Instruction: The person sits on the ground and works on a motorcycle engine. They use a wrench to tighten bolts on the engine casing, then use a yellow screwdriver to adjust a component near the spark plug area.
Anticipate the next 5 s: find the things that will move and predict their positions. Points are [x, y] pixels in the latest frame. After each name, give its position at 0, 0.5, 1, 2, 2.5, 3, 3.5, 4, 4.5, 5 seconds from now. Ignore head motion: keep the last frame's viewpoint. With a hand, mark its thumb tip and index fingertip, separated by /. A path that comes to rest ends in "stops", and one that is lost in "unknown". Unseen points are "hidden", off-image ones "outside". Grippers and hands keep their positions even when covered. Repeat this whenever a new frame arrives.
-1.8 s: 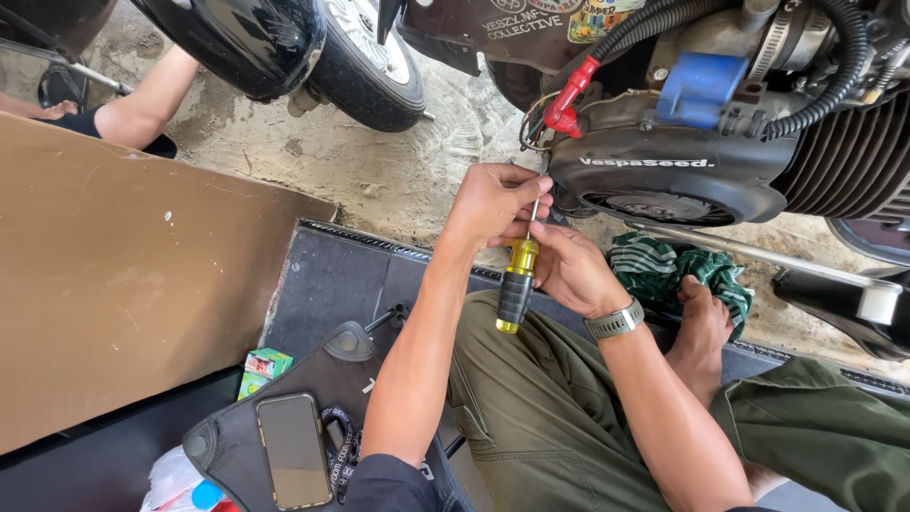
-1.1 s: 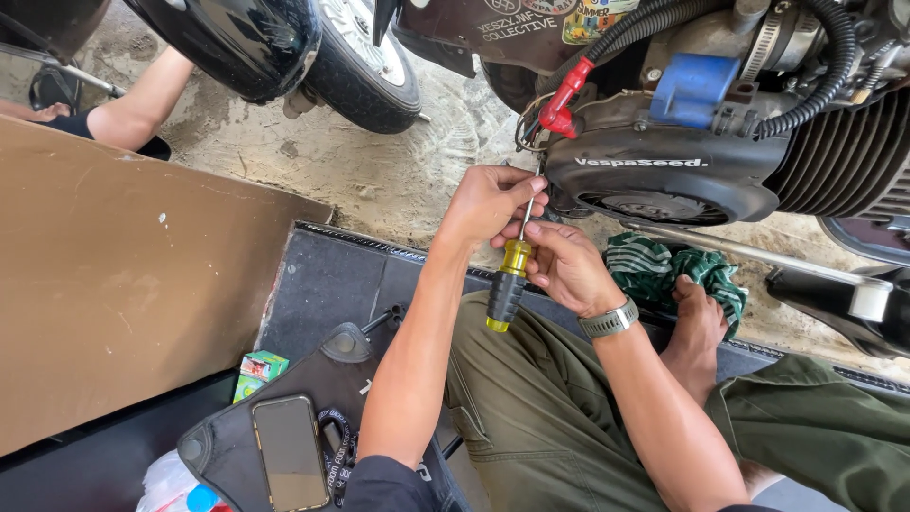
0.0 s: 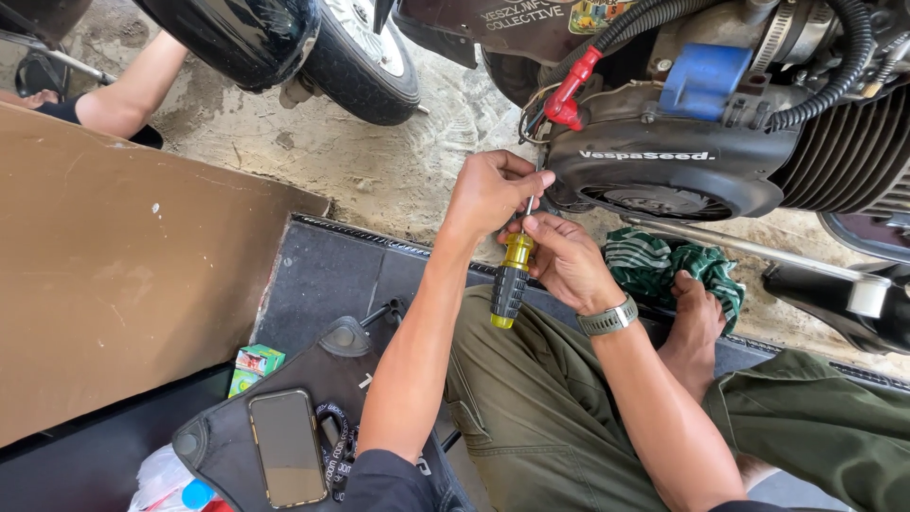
left hand: [553, 184]/[539, 180] [550, 175]/[545, 176] [550, 176]/[545, 175] [549, 174]/[542, 170] [548, 170]/[541, 173] [550, 150]/[542, 154] [543, 151]/[541, 156] [547, 152]/[545, 158] [545, 150]/[546, 158] [544, 154]/[548, 169]

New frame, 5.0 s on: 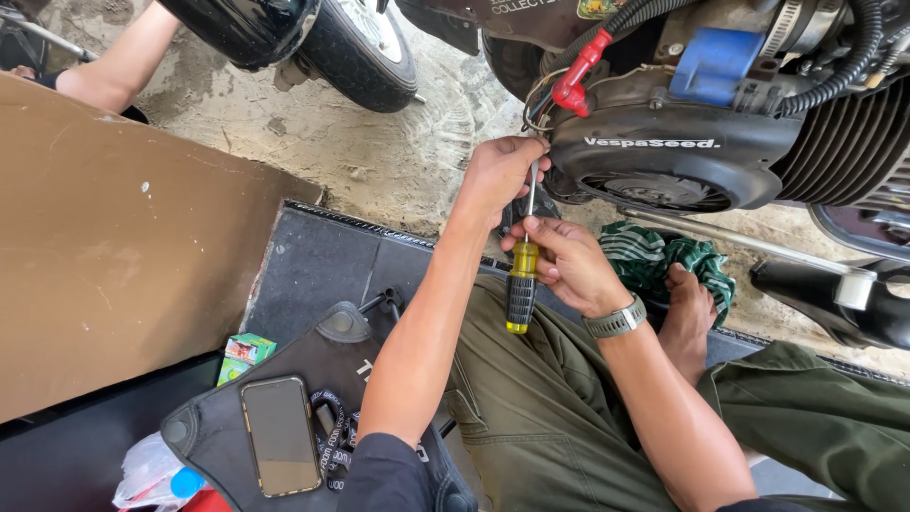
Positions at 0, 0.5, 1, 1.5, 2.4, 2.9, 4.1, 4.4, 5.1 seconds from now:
yellow and black screwdriver: [525, 256] [715, 307] outside outside [637, 275] [613, 250] [619, 245] [619, 251] [611, 244]
left hand: [546, 142]/[549, 158] [621, 223]/[623, 215] [887, 240]/[860, 234] [902, 255]/[868, 249] [665, 165]/[659, 167] [649, 151]/[642, 158] [654, 163]/[664, 179] [658, 165]/[672, 181] [653, 158]/[644, 161]
right hand: [529, 216]/[515, 231] [723, 260]/[691, 284] outside outside [653, 234]/[597, 262] [642, 236]/[582, 232] [658, 222]/[606, 258] [636, 226]/[589, 261] [644, 232]/[576, 231]

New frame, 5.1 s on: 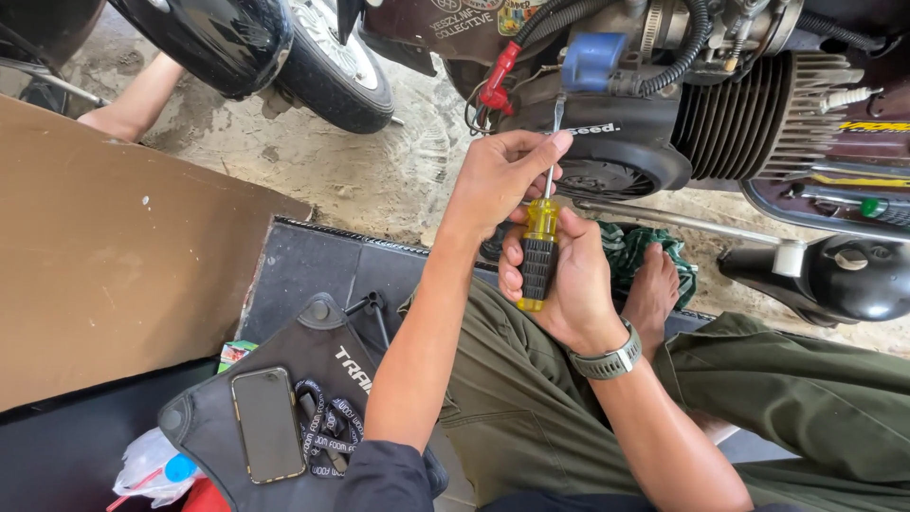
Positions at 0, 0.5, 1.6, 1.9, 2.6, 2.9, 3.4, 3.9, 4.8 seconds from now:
right hand: [569, 206]/[513, 212] [560, 219]/[507, 217] [572, 212]/[506, 217] [557, 216]/[525, 221] [556, 211]/[513, 216] [554, 221]/[510, 216] [558, 206]/[514, 212] [563, 189]/[519, 200] [552, 188]/[522, 192]

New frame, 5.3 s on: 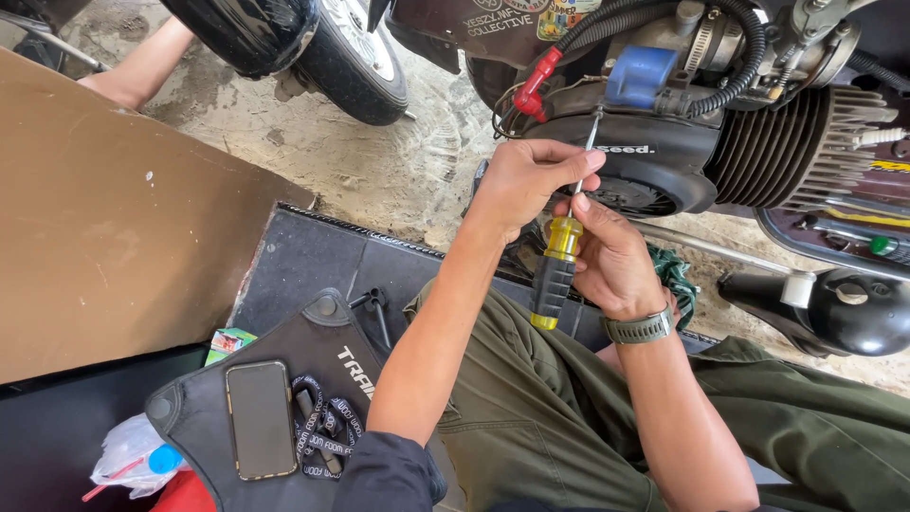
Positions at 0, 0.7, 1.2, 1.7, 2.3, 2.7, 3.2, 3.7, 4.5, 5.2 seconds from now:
yellow and black screwdriver: [564, 238] [562, 236] [558, 236] [556, 233] [562, 236] [563, 235] [563, 235] [556, 235] [551, 239] [564, 257]
left hand: [611, 159]/[601, 159] [599, 155]/[596, 159] [601, 157]/[596, 160] [590, 150]/[586, 156] [592, 148]/[589, 158] [596, 142]/[581, 147] [595, 133]/[572, 131] [591, 122]/[566, 113] [600, 119]/[586, 134] [601, 116]/[588, 133]
right hand: [579, 195]/[554, 205] [581, 199]/[557, 208] [576, 197]/[553, 208] [573, 198]/[551, 203] [569, 194]/[542, 206] [577, 200]/[548, 209] [575, 199]/[562, 206] [561, 198]/[568, 213] [560, 204]/[555, 212] [563, 221]/[557, 235]

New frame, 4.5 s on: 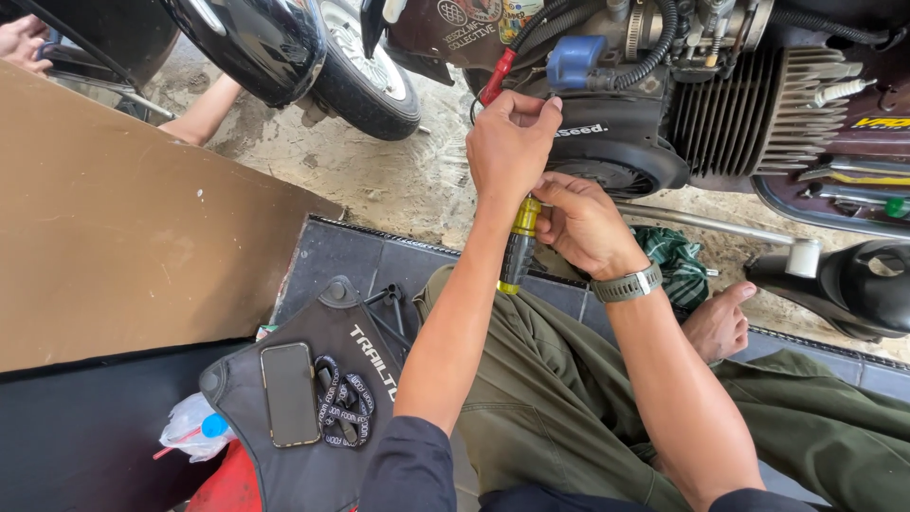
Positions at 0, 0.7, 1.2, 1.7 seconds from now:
yellow and black screwdriver: [528, 218] [541, 234] [553, 252] [604, 230]
right hand: [533, 185]/[529, 193] [537, 200]/[534, 214] [552, 217]/[561, 237] [606, 197]/[596, 214]

